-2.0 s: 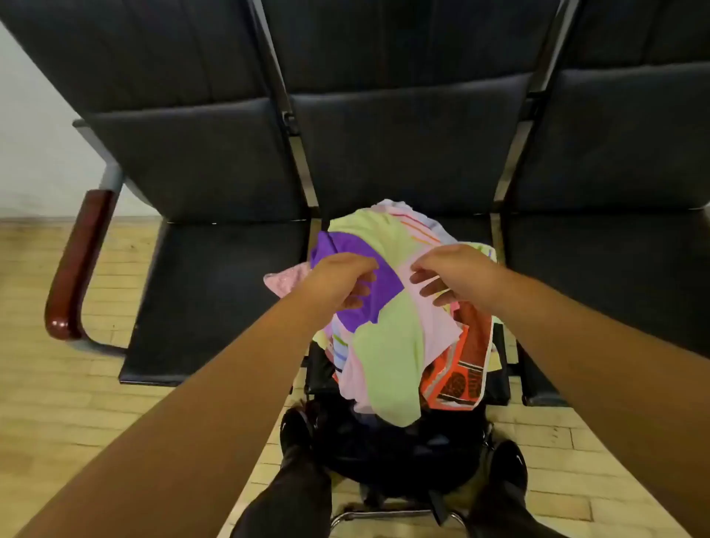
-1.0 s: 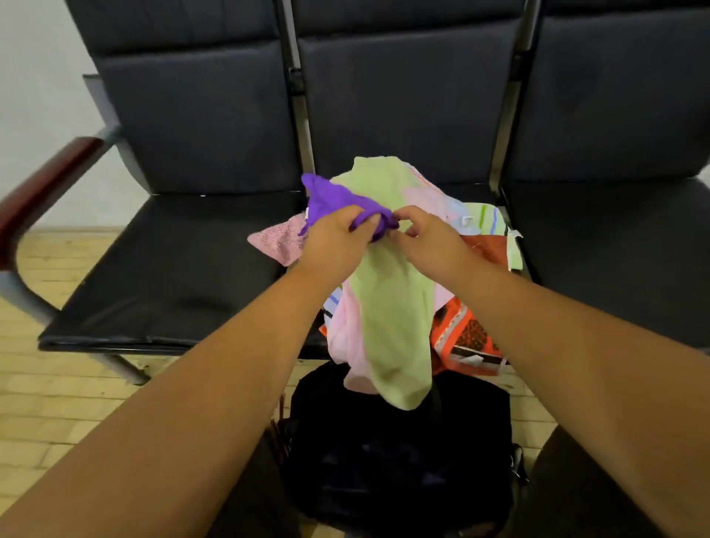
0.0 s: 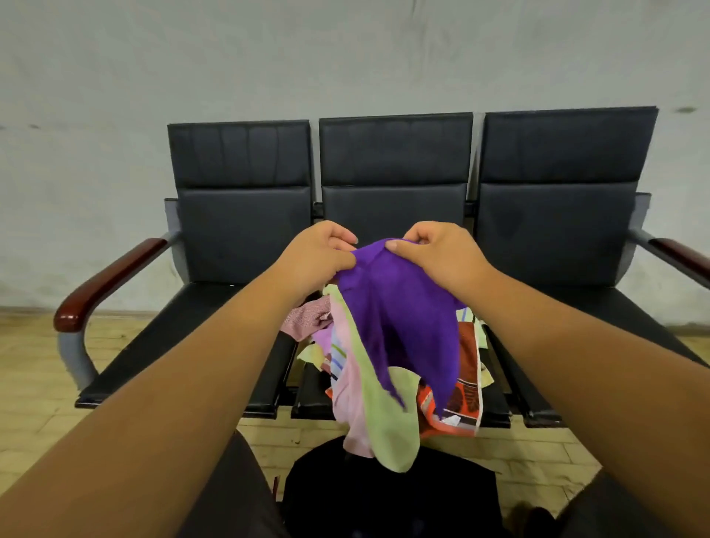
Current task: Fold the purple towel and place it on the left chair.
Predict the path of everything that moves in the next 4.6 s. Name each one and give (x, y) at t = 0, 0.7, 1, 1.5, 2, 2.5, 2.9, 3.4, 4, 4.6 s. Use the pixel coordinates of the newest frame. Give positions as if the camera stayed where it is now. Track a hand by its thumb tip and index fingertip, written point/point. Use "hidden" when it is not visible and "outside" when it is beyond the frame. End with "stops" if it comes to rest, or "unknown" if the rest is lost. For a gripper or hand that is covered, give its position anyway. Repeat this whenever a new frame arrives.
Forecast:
purple towel: (402, 311) (383, 313) (387, 310) (386, 310) (386, 362) (381, 373) (389, 359) (399, 361) (392, 356) (383, 348)
left hand: (349, 264)/(355, 245) (323, 228)/(330, 225) (321, 244)/(327, 242) (317, 235)/(320, 243) (380, 292)/(392, 301) (375, 334)/(383, 308) (380, 310)/(382, 318) (376, 334)/(384, 324) (365, 316)/(376, 314) (368, 335)/(362, 314)
right hand: (390, 241)/(403, 254) (431, 251)/(445, 261) (449, 250)/(453, 265) (446, 244)/(448, 246) (389, 292)/(386, 306) (384, 335)/(374, 324) (401, 309)/(389, 306) (431, 301)/(418, 299) (412, 323)/(407, 307) (403, 336)/(404, 312)

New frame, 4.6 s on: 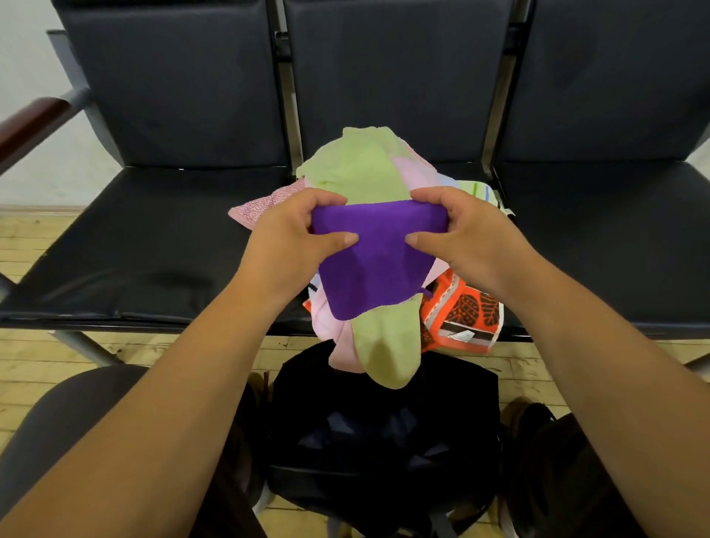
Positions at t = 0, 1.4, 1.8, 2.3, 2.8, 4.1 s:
purple towel: (377, 255) (388, 253) (391, 254) (387, 286) (370, 378) (223, 279)
left hand: (353, 235)/(344, 202) (345, 261)/(358, 225) (320, 254)/(347, 247) (367, 312)/(367, 288) (352, 410)/(349, 391) (208, 311)/(202, 306)
right hand: (409, 235)/(410, 198) (419, 246)/(408, 232) (438, 228)/(424, 221) (414, 271)/(405, 261) (393, 378)/(387, 357) (233, 249)/(226, 237)

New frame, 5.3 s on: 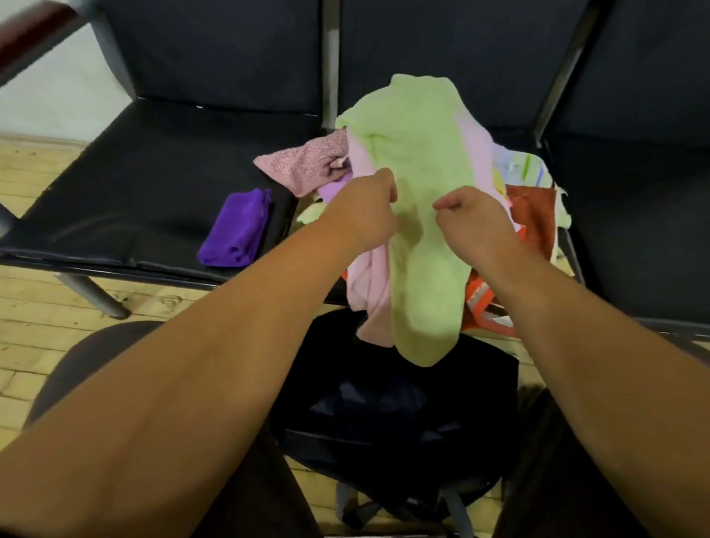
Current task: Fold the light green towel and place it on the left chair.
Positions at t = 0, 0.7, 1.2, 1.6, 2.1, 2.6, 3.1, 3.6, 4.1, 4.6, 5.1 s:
light green towel: (418, 200) (455, 209) (462, 197) (458, 172) (444, 160) (447, 162) (449, 191) (457, 201) (512, 45) outside outside
left hand: (394, 223)/(388, 205) (450, 206)/(460, 171) (456, 182)/(453, 180) (444, 204)/(461, 171) (461, 168)/(447, 207) (449, 158)/(427, 190) (437, 178)/(425, 181) (360, 187)/(356, 199) outside unknown
right hand: (445, 213)/(434, 208) (463, 210)/(444, 213) (515, 215)/(474, 191) (503, 207)/(488, 182) (469, 239)/(476, 183) (500, 183)/(507, 220) (528, 156)/(506, 189) (641, 152)/(609, 170) outside unknown

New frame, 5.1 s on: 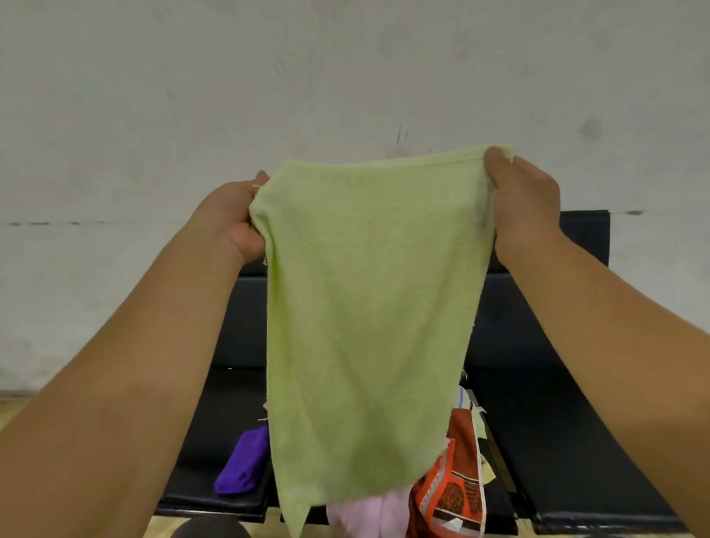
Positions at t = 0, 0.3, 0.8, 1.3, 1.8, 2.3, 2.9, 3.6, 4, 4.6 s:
light green towel: (369, 322) (371, 349) (387, 417) (380, 457) (378, 461) (381, 418) (394, 377) (397, 386) (399, 390) (382, 485)
left hand: (271, 185)/(284, 187) (280, 173)/(286, 194) (324, 263)/(318, 278) (374, 313)/(377, 328) (375, 330)/(382, 330) (357, 352)/(371, 343) (345, 247)/(355, 245) (341, 242)/(353, 244) (357, 270)/(374, 269) (359, 421)/(380, 433)
right hand: (486, 153)/(476, 176) (484, 165)/(494, 191) (427, 261)/(433, 276) (382, 320)/(384, 348) (386, 326)/(385, 350) (409, 290)/(405, 297) (443, 251)/(451, 264) (433, 251)/(418, 250) (438, 282)/(392, 304) (416, 385)/(394, 380)

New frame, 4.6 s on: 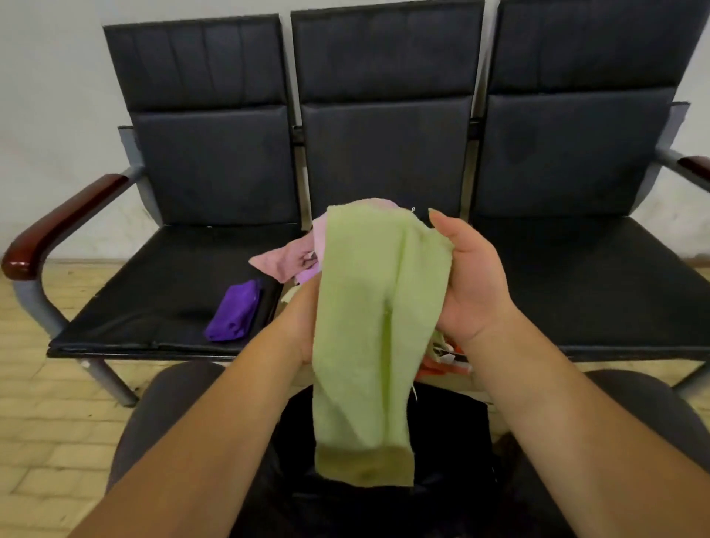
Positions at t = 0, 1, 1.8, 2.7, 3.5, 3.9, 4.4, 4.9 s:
light green towel: (374, 333) (374, 373) (375, 347) (361, 343) (378, 346) (366, 306) (372, 315) (380, 315)
left hand: (347, 269)/(372, 280) (346, 330)/(357, 326) (338, 305)/(343, 300) (324, 271)/(332, 268) (358, 318)/(365, 321) (334, 300)/(337, 286) (334, 280)/(346, 273) (335, 269)/(359, 270)
right hand: (422, 219)/(391, 218) (394, 331)/(404, 329) (400, 309)/(401, 304) (395, 278)/(362, 306) (405, 315)/(394, 313) (413, 309)/(395, 300) (409, 277)/(399, 270) (428, 272)/(412, 268)

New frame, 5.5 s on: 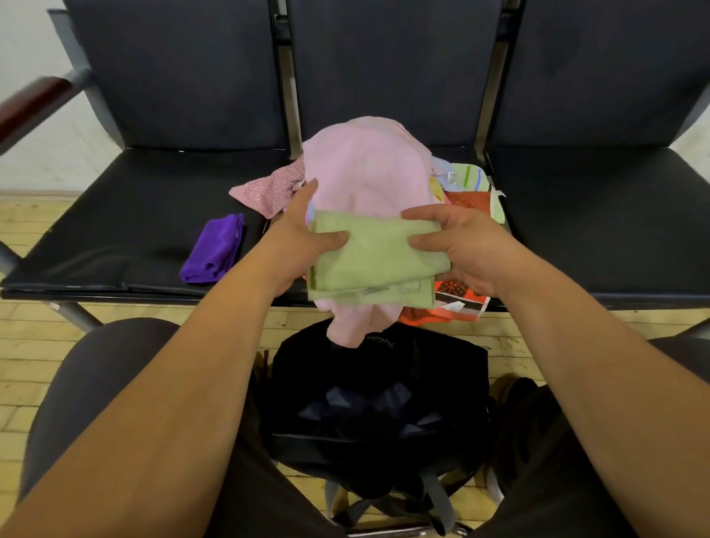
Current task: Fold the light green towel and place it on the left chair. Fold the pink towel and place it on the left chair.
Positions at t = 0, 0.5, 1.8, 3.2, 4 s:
light green towel: (375, 257) (375, 256) (249, 224) (173, 238) (161, 248)
left hand: (355, 238)/(327, 182) (346, 258)/(334, 253) (214, 215)/(217, 224) (152, 248)/(123, 250) (338, 228)/(331, 232)
right hand: (411, 243)/(403, 217) (397, 263)/(410, 242) (286, 199)/(290, 205) (207, 202)/(203, 206) (381, 215)/(370, 221)

